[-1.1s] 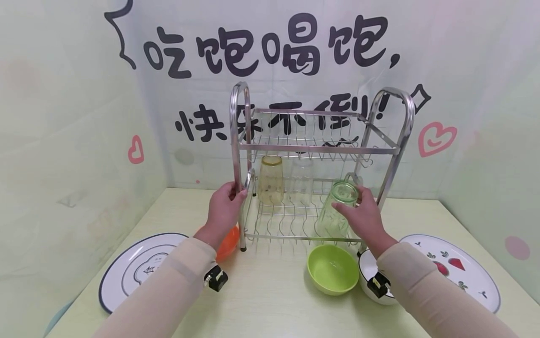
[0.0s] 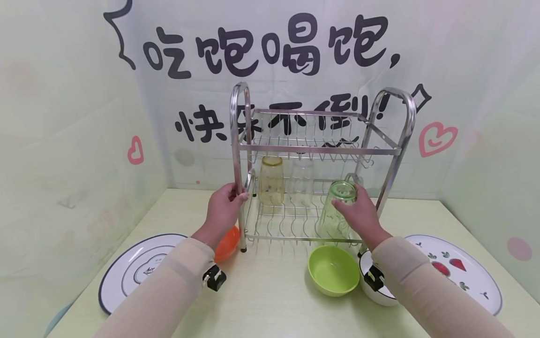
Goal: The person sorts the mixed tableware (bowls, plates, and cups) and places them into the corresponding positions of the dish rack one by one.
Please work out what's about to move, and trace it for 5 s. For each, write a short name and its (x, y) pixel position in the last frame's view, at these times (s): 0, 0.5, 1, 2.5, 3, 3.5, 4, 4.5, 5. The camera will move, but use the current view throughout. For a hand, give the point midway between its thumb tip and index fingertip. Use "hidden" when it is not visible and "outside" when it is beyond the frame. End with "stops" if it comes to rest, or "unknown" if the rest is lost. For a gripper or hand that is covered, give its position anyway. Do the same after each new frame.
green translucent cup: (337, 208) (337, 209) (337, 209) (337, 198) (336, 195) (335, 192) (334, 189) (333, 187) (332, 185)
right hand: (336, 191) (337, 196) (336, 200) (333, 190) (332, 186) stops

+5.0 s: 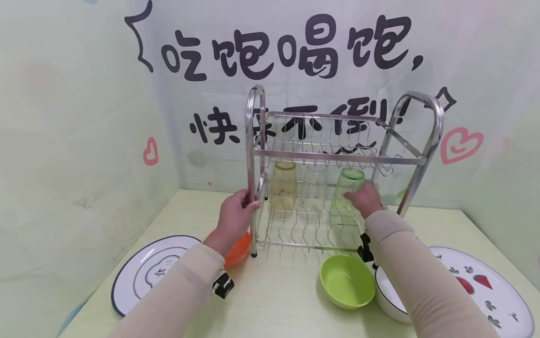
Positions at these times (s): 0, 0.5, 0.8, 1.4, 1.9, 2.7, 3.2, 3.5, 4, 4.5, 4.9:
left hand: (253, 200) (253, 200) (253, 201) (253, 201) (253, 202) (253, 203) (253, 202) (252, 201) (250, 202) (233, 209) (214, 218)
right hand: (345, 188) (347, 187) (347, 186) (344, 185) (344, 183) (344, 185) (346, 184) (344, 187) (338, 197) (334, 216) (333, 233)

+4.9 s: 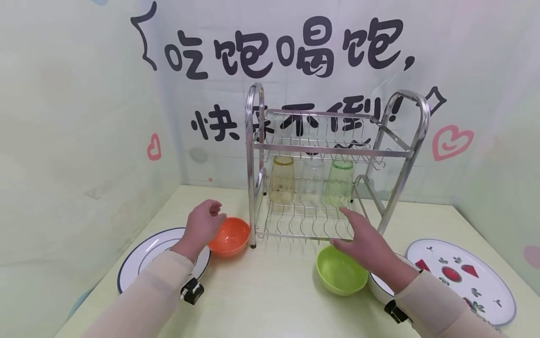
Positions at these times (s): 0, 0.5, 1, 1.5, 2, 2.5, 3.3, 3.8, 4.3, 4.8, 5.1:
orange plastic bowl: (229, 237) (229, 237) (229, 237) (229, 237) (229, 237) (229, 235) (228, 236) (225, 241) (237, 251) (255, 256) (267, 261)
left hand: (215, 210) (204, 218) (202, 223) (203, 225) (204, 227) (203, 229) (202, 229) (201, 231) (213, 236) (230, 239) (242, 241)
right hand: (328, 223) (322, 236) (319, 247) (316, 255) (316, 253) (316, 253) (317, 252) (315, 250) (308, 250) (298, 252) (286, 257)

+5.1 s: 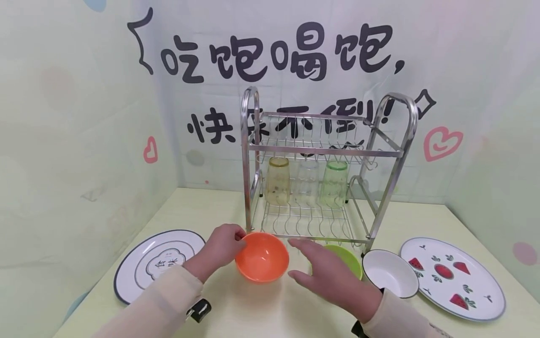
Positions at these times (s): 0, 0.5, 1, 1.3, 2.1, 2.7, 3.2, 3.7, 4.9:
orange plastic bowl: (262, 257) (272, 257) (276, 253) (278, 250) (280, 243) (280, 221) (273, 206) (272, 204) (266, 208)
left hand: (239, 242) (251, 242) (253, 238) (254, 235) (254, 223) (238, 201) (242, 192) stops
right hand: (282, 257) (267, 273) (269, 278) (270, 277) (274, 269) (278, 240) (269, 215) (265, 204) (261, 202)

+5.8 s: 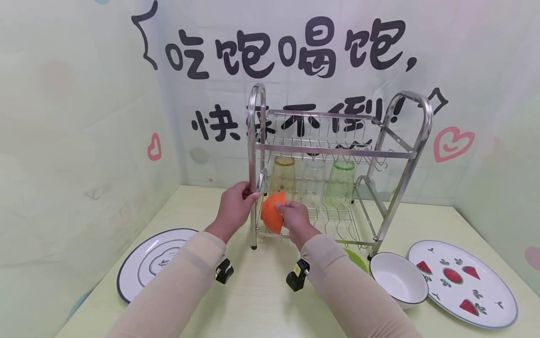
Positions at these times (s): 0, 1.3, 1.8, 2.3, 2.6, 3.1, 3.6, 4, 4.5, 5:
left hand: (251, 193) (251, 193) (251, 193) (250, 195) (249, 198) (247, 204) (246, 215) (265, 229) (293, 244) (303, 254)
right hand: (269, 206) (265, 206) (265, 207) (281, 203) (288, 202) (298, 205) (320, 217) (334, 228) (345, 240) (346, 251)

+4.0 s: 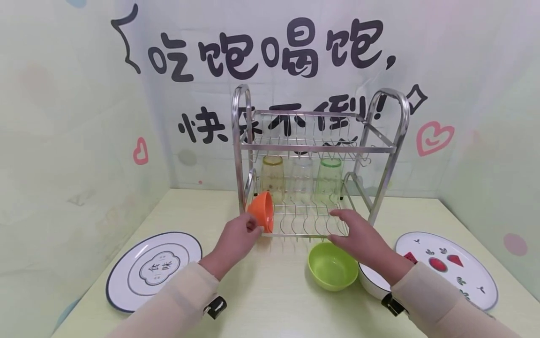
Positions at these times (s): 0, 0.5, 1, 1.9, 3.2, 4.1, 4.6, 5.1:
lime green plastic bowl: (332, 267) (332, 267) (332, 267) (330, 266) (307, 267) (301, 260) (299, 255) (299, 248)
left hand: (254, 229) (283, 242) (293, 251) (297, 261) (280, 256) (272, 251) (272, 246) (272, 238)
right hand: (322, 224) (332, 235) (334, 246) (330, 249) (309, 268) (288, 283) (291, 281) (290, 273)

